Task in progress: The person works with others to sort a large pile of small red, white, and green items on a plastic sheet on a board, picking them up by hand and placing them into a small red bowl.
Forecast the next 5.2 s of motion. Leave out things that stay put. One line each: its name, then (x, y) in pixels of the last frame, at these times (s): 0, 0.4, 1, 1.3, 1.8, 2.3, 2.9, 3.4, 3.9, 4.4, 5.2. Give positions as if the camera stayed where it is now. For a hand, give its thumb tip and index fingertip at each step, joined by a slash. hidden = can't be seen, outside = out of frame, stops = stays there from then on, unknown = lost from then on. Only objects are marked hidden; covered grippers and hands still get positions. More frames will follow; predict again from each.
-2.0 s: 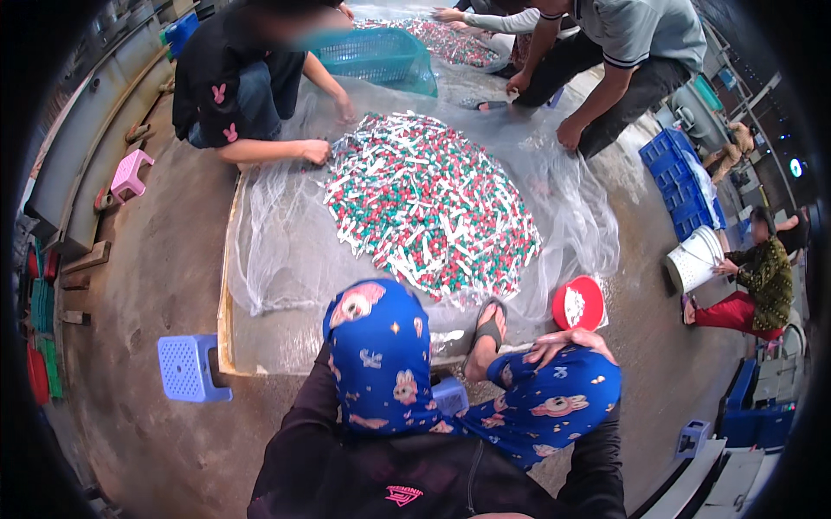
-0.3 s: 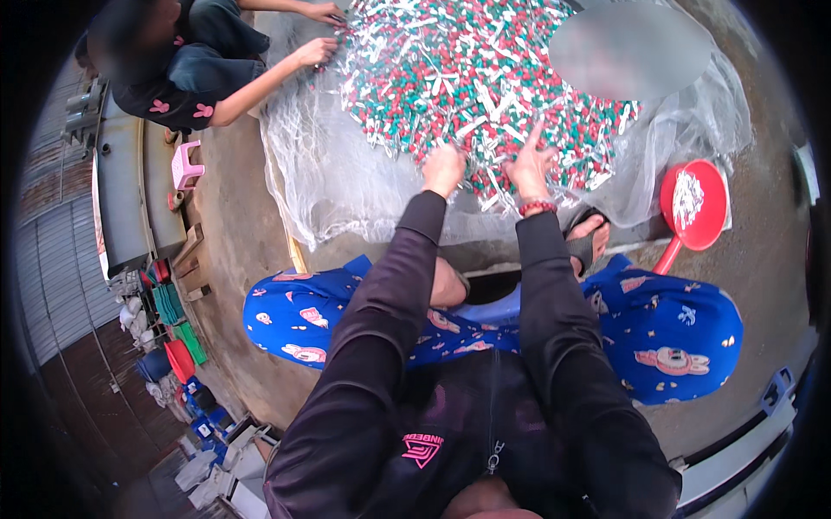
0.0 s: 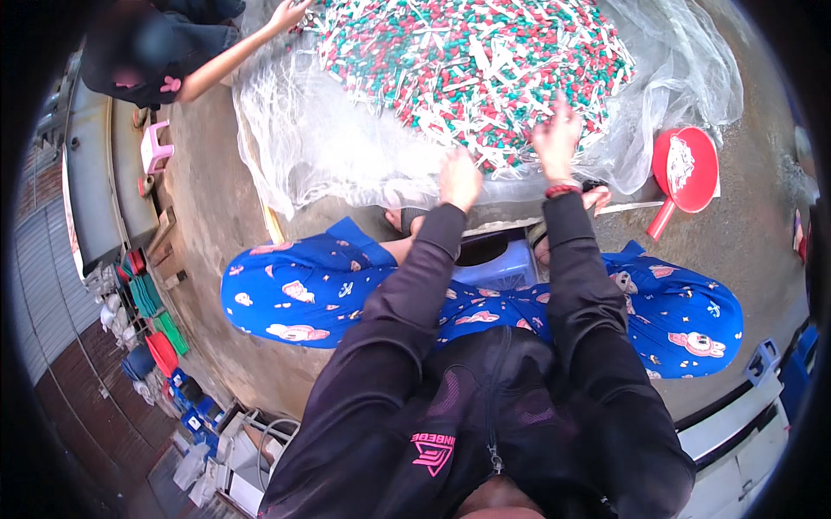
handful of small silvery fish: hidden hidden hidden (503, 116) (502, 109) (488, 131) (515, 90) (705, 178) hidden hidden hidden
left hand: (470, 163)/(463, 155) (497, 172)/(492, 155) (446, 118)/(449, 119) (440, 122)/(448, 123) (452, 116)/(440, 119) (467, 108)/(454, 104) (517, 118)/(509, 86) (471, 123)/(461, 123) (459, 130)/(451, 133) (453, 93)/(455, 78) (444, 144)/(444, 132)
right hand: (548, 132)/(569, 100) (525, 180)/(541, 148) (516, 153)/(539, 113) (498, 126)/(510, 106) (492, 112)/(495, 106) (480, 135)/(486, 131) (524, 87)/(511, 80) (704, 168)/(715, 170) (535, 137)/(548, 114) (495, 115)/(498, 98) (497, 129)/(507, 127)

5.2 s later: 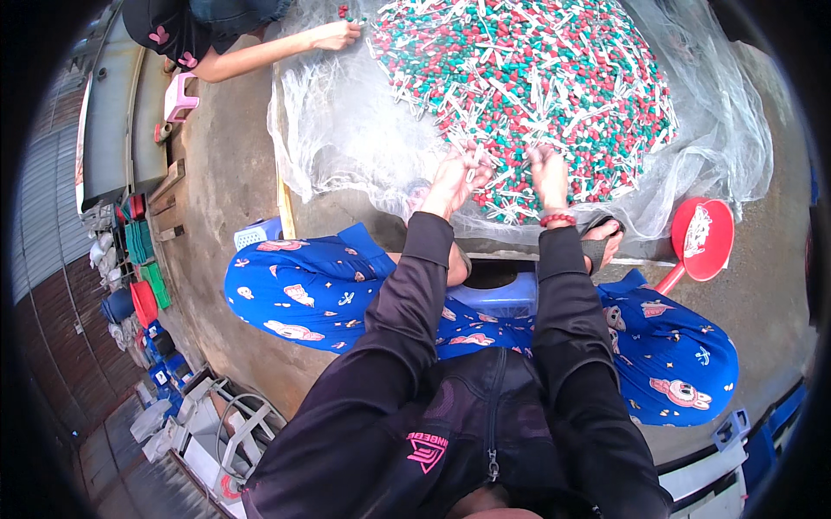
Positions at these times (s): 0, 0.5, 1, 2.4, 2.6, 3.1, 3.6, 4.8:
handful of small silvery fish: (536, 154) (548, 149) (577, 140) (541, 155) (564, 154) (534, 142) (727, 215) hidden
left hand: (478, 159)/(480, 147) (503, 127)/(493, 134) (525, 151)/(509, 154) (499, 163)/(489, 156) (496, 160)/(482, 149) (507, 129)/(507, 112) (529, 157)/(529, 145) (475, 123)/(470, 106)
right hand: (533, 156)/(541, 155) (538, 141)/(546, 153) (582, 128)/(580, 131) (538, 152)/(540, 157) (567, 130)/(557, 127) (552, 143)/(530, 128) (723, 217)/(733, 212) (503, 196)/(513, 173)

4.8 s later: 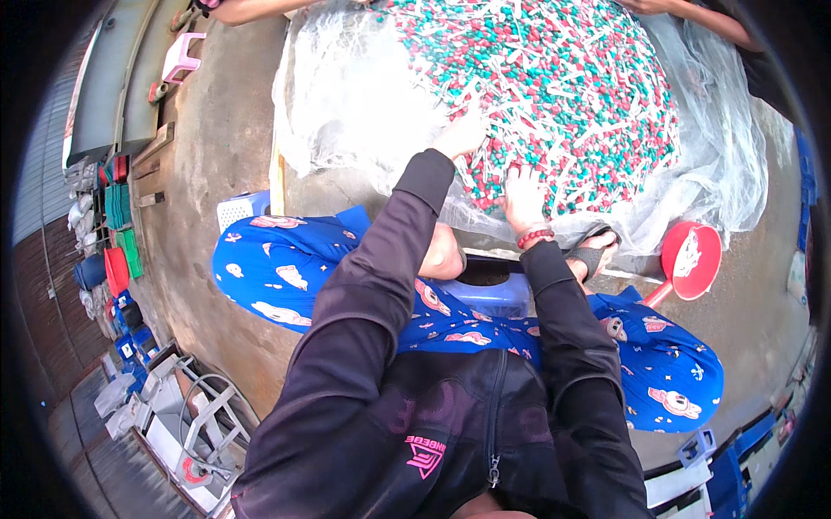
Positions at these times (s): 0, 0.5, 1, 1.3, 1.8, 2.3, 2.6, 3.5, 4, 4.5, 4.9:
handful of small silvery fish: hidden (560, 156) (537, 162) (567, 165) (568, 159) (569, 153) (550, 153) (706, 258) hidden hidden hidden
left hand: (486, 120)/(483, 103) (494, 158)/(472, 156) (460, 143)/(455, 146) (458, 165)/(439, 160) (428, 139)/(422, 131) (503, 131)/(481, 125) (521, 125)/(511, 127) (450, 97)/(438, 88) (519, 164)/(492, 120) (494, 128)/(487, 117) (466, 128)/(459, 129)
right hand: (502, 196)/(515, 174) (550, 154)/(557, 160) (529, 157)/(541, 159) (571, 141)/(562, 150) (511, 168)/(524, 166) (575, 140)/(566, 152) (572, 132)/(555, 127) (721, 258)/(715, 242) (724, 232)/(732, 234) (503, 165)/(512, 153) (527, 170)/(533, 166)

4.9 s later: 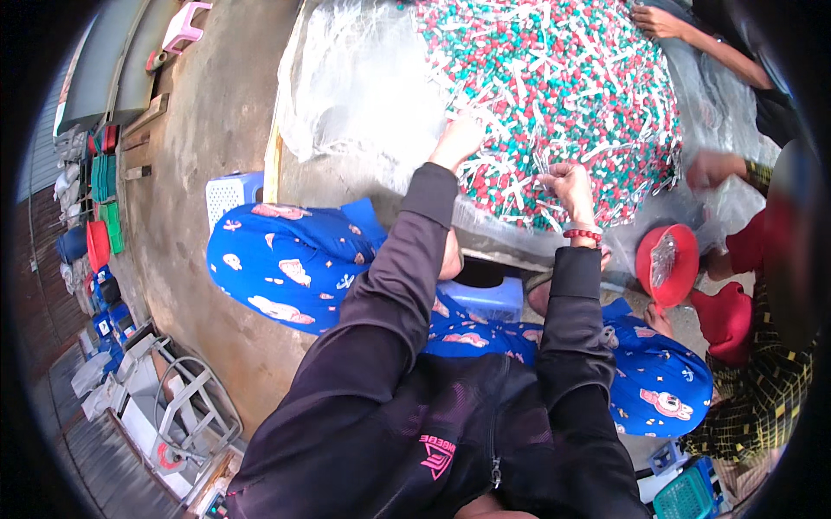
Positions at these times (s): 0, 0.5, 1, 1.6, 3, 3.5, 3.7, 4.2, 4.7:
handful of small silvery fish: (551, 174) (555, 172) hidden hidden (575, 207) (571, 202) (570, 200) (566, 195) (586, 185)
left hand: (486, 129)/(478, 129) (521, 126)/(514, 135) (529, 168)/(510, 166) (489, 155)/(480, 142) (535, 158)/(529, 154) (491, 169)/(501, 167) (499, 116)/(502, 112) (498, 192)/(495, 182) (503, 190)/(498, 173)
right hand: (540, 180)/(546, 177) (547, 169)/(549, 166) (552, 189)/(564, 193) (523, 186)/(536, 189) (559, 211)/(573, 212) (550, 229)/(566, 220) (554, 213)/(561, 217) (564, 199)/(569, 193) (579, 183)/(582, 184)

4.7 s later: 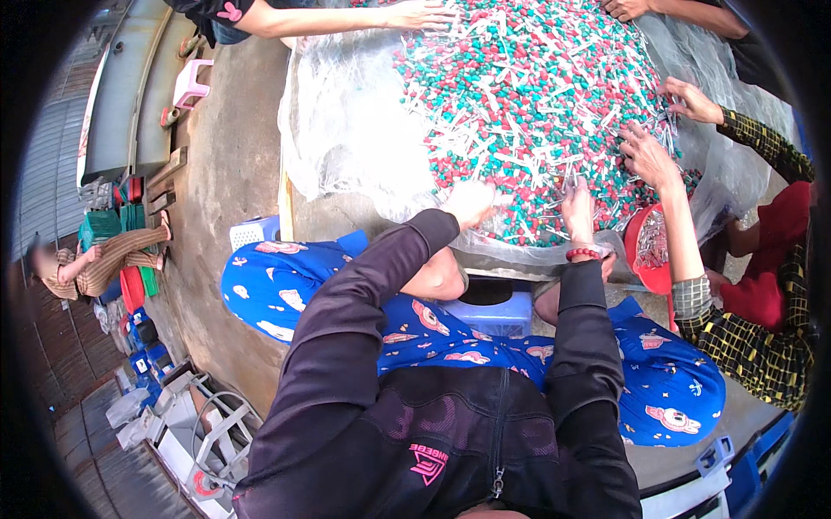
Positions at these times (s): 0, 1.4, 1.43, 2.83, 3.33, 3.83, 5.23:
handful of small silvery fish: (570, 183) (567, 179) (563, 175) (654, 234) hidden hidden hidden
left hand: (490, 206)/(483, 191) (508, 167)/(494, 164) (508, 164)/(496, 162) (488, 200)/(480, 199) (518, 234)/(521, 225) (508, 156)/(502, 142) (492, 146)/(479, 133)
right hand: (563, 183)/(568, 183) (553, 177)/(550, 181) (556, 174)/(548, 178) (595, 199)/(607, 181) (562, 243)/(567, 230) (560, 181)/(580, 152) (553, 162)/(544, 163)

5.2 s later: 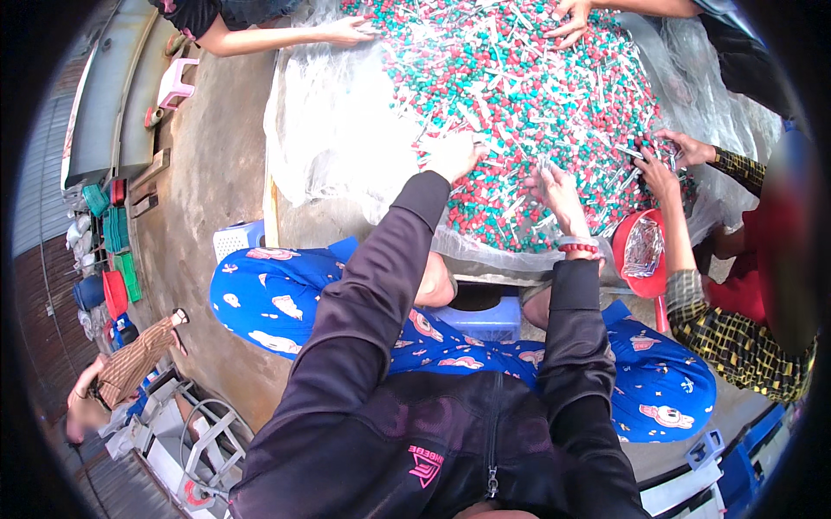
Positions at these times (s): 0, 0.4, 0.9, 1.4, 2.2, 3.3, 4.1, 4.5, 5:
handful of small silvery fish: (545, 169) (539, 162) (531, 154) (535, 152) (545, 147) (556, 165) (641, 238) hidden hidden
left hand: (482, 152)/(470, 138) (477, 174)/(466, 167) (440, 118)/(453, 119) (452, 128)/(450, 122) (432, 163)/(420, 161) (561, 194)/(569, 163) (467, 182)/(458, 174) (466, 150)/(464, 148) (456, 137)/(447, 131)
right hand: (543, 168)/(534, 170) (538, 165)/(563, 170) (519, 152)/(535, 141) (488, 179)/(497, 176) (555, 135)/(540, 137) (570, 172)/(556, 155) (650, 239)/(647, 234) (559, 143)/(566, 121) (575, 73)/(584, 60)

